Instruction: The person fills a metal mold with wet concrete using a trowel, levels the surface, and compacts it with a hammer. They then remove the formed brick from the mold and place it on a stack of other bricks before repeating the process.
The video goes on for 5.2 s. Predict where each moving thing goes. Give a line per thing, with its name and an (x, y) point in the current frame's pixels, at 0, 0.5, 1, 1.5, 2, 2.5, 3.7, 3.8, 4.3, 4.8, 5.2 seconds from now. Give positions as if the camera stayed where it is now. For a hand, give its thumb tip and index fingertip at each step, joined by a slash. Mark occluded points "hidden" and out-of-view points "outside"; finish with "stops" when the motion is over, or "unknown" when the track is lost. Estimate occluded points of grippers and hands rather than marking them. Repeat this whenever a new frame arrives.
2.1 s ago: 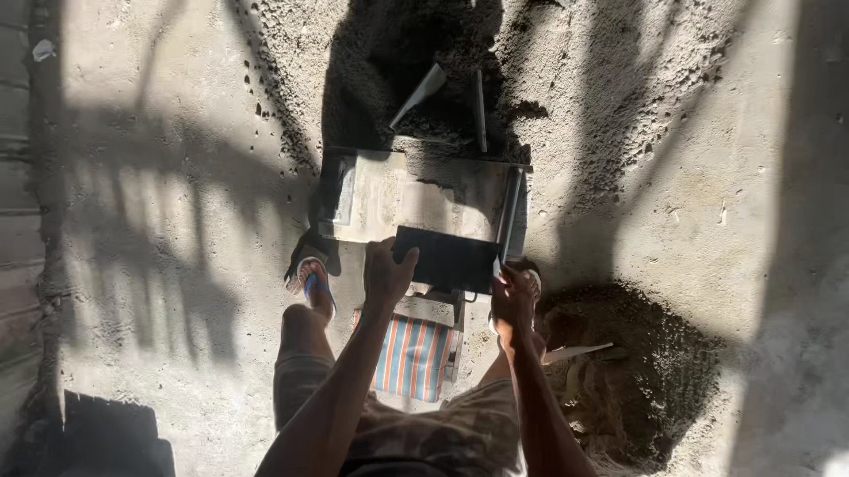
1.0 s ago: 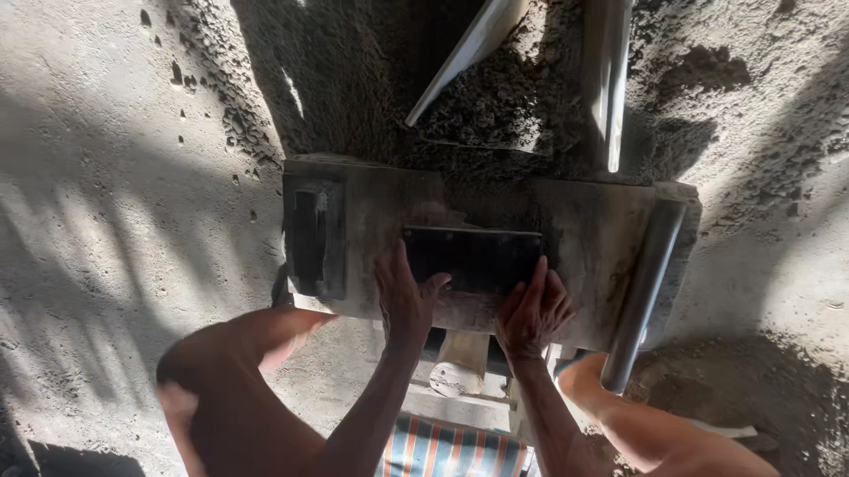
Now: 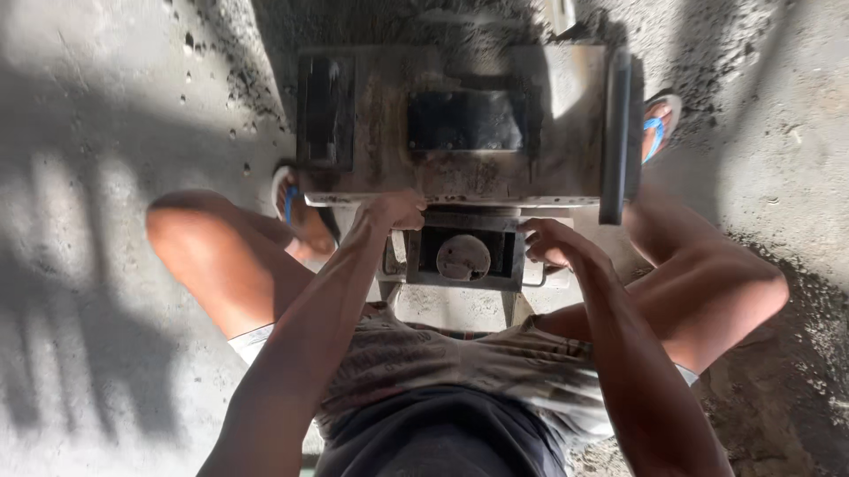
metal brick mold with handles: (464, 254) (468, 262) (474, 171) (477, 99) stops
narrow pale scraper blade: outside outside outside outside outside outside outside outside outside (475, 50) outside
wide pale scraper blade: (560, 16) (560, 16) (560, 16) (560, 16) (560, 16) outside outside outside outside (524, 121) outside
left hand: (418, 229)/(422, 212) (398, 241)/(395, 252) (343, 139)/(352, 167) (350, 68)/(348, 83) outside outside outside outside outside (443, 47)/(452, 34) outside
right hand: (529, 264)/(521, 236) (540, 268)/(542, 266) (605, 141)/(589, 166) (601, 70)/(581, 94) outside outside outside outside outside (576, 115)/(543, 102) outside

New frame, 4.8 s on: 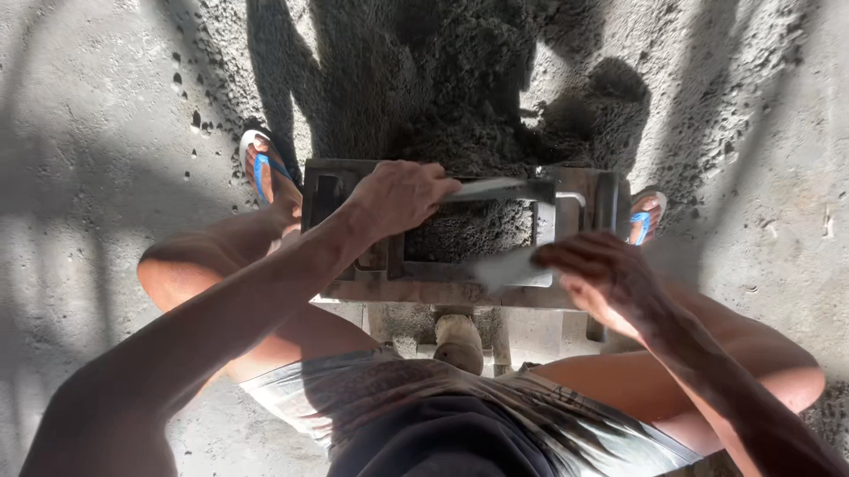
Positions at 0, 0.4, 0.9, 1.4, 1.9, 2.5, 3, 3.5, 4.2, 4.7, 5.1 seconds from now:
narrow pale scraper blade: (471, 191) (403, 92) (369, 134) (382, 134) (382, 140) (443, 193) (477, 207) (399, 74) (367, 94) (426, 167) (446, 180)
wide pale scraper blade: (515, 268) (549, 139) (485, 134) (464, 131) (450, 139) (515, 203) (477, 246) (450, 134) (432, 155) (467, 215) (554, 201)
left hand: (442, 207)/(451, 192) (408, 98)/(392, 82) (357, 129)/(347, 122) (380, 165)/(367, 153) (385, 174)/(372, 162) (441, 263)/(431, 228) (445, 214)/(470, 202) (382, 93)/(384, 72) (357, 114)/(348, 90) (409, 222)/(408, 187) (427, 238)/(425, 202)
right hand: (562, 284)/(532, 273) (591, 134)/(574, 130) (500, 137)/(511, 143) (484, 139)/(491, 141) (475, 148)/(482, 156) (527, 278)/(521, 232) (526, 257)/(514, 243) (477, 126)/(462, 120) (453, 151)/(447, 141) (513, 230)/(476, 217) (576, 257)/(568, 233)

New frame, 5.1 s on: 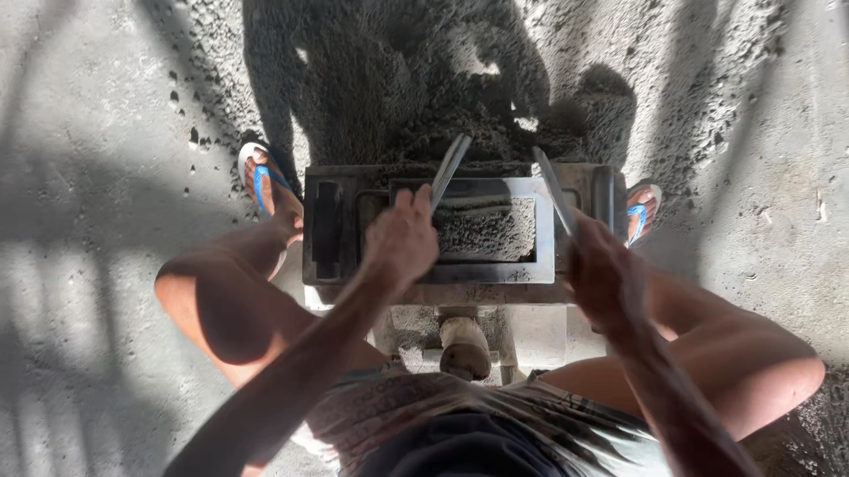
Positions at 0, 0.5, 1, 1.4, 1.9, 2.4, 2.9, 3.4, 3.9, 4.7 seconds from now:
narrow pale scraper blade: (446, 178) (458, 160) (382, 104) (442, 82) stops
wide pale scraper blade: (554, 192) (524, 227) (581, 101) (545, 81) stops
metal pipe: (602, 225) (602, 225) (602, 225) (602, 225) (602, 225) (602, 225) (602, 225) (602, 225) (602, 225) (701, 240)
wooden tamper block with handle: hidden hidden (325, 296) hidden hidden hidden (248, 370) (93, 303) (488, 211) (513, 224)
left hand: (431, 234)/(427, 198) (425, 186)/(449, 158) (374, 99)/(368, 92) (376, 121)/(371, 127) (364, 210)/(358, 211) (213, 207)/(218, 221) (291, 366)/(269, 349) (158, 292)/(127, 264) (537, 247)/(510, 200) (539, 248)/(526, 205)
right hand: (579, 245)/(570, 222) (573, 250)/(570, 237) (567, 106)/(577, 113) (565, 132)/(576, 139) (583, 209)/(576, 207) (334, 180)/(332, 181) (234, 339)/(238, 332) (182, 211)/(217, 225) (592, 218)/(628, 211) (706, 195)/(716, 154)

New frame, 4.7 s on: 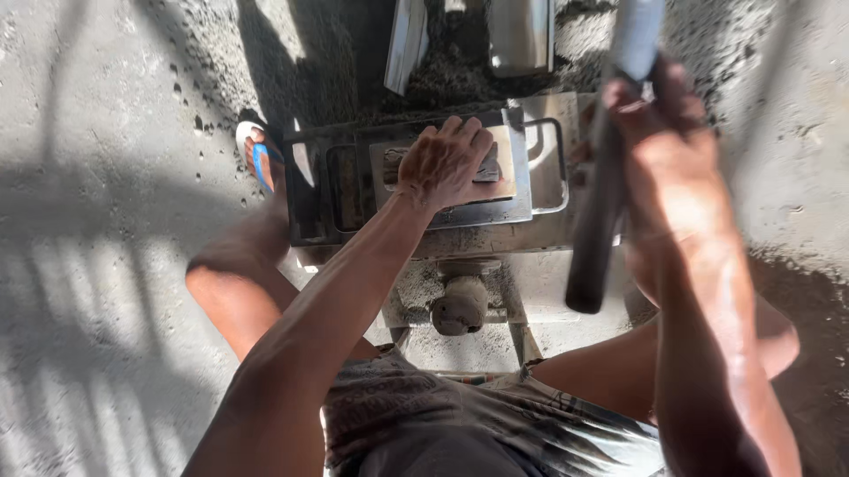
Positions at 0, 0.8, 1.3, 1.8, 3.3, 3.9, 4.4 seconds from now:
metal pipe: (614, 146) (467, 226) (469, 201) (475, 207) (533, 162) (539, 170) (539, 170)
wooden tamper block with handle: (448, 167) (427, 176) (427, 177) (437, 179) (453, 176) (200, 285) (302, 295)
left hand: (501, 196)/(479, 151) (407, 223)/(392, 154) (406, 224)/(392, 157) (408, 225)/(395, 156) (454, 209)/(444, 160) (181, 310)/(148, 301) (233, 282)/(195, 269)
right hand: (621, 95)/(641, 48) (437, 185)/(435, 216) (435, 172)/(437, 221) (450, 207)/(451, 241) (509, 204)/(489, 159) (167, 307)/(145, 281) (106, 298)/(75, 291)

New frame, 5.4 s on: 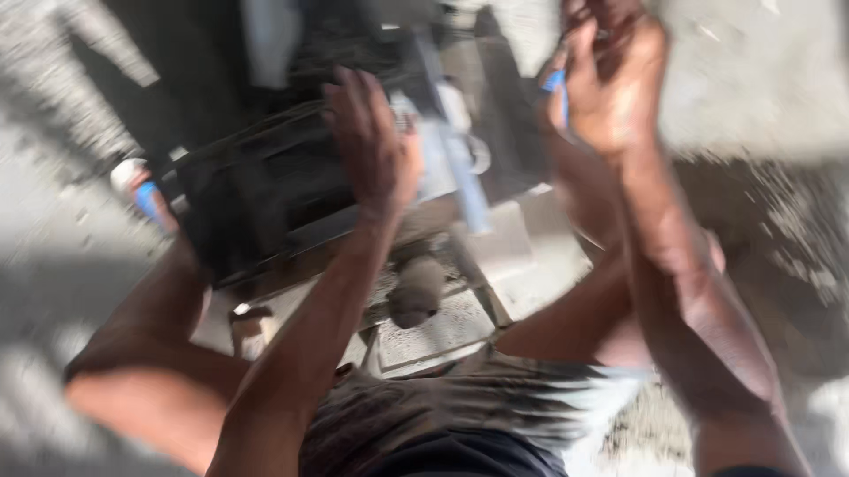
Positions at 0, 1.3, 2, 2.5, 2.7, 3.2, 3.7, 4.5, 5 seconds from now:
thin flat metal sheet scraper: hidden (635, 311) outside (356, 189) (372, 110) (218, 217) (332, 158) (351, 148) (212, 239)
left hand: (405, 124)/(366, 81) (744, 243)/(709, 237) (571, 69)/(557, 49) (239, 191)/(235, 155) (229, 192)/(227, 157) (143, 212)/(146, 169) (238, 182)/(221, 150) (203, 194)/(196, 155) (73, 247)/(77, 194)
right hand: (583, 13)/(570, 39) (620, 291)/(620, 292) (789, 190)/(817, 214) (376, 212)/(392, 200) (429, 127)/(434, 115) (264, 213)/(288, 161) (370, 153)/(403, 91) (391, 162)/(410, 151) (259, 240)/(280, 207)

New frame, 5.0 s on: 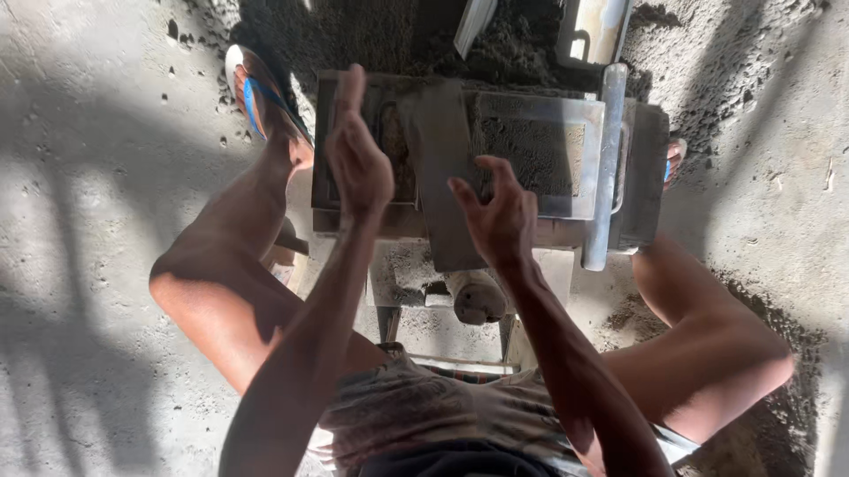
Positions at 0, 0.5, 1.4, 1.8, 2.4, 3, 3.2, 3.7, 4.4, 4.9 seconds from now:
thin flat metal sheet scraper: (440, 172) (589, 183) (567, 151) (532, 180) outside (814, 394) (785, 406) stops
dark press plate with handle: (342, 145) (342, 145) (342, 145) (342, 145) (342, 145) (342, 145) (342, 145) (351, 140) (493, 148) (518, 165)
left hand: (349, 120)/(353, 75) (467, 142)/(467, 104) (451, 137)/(458, 97) (439, 137)/(451, 89) outside (812, 301)/(820, 294) (737, 233)/(720, 218) (377, 145)/(339, 140) (514, 178)/(506, 135) (551, 192)/(553, 148)
right hand: (455, 191)/(481, 171) (594, 200)/(632, 181) (567, 170)/(585, 172) (547, 198)/(575, 185) outside outside (807, 260)/(809, 235) (520, 176)/(511, 156) (636, 194)/(617, 207) (635, 199)/(618, 203)

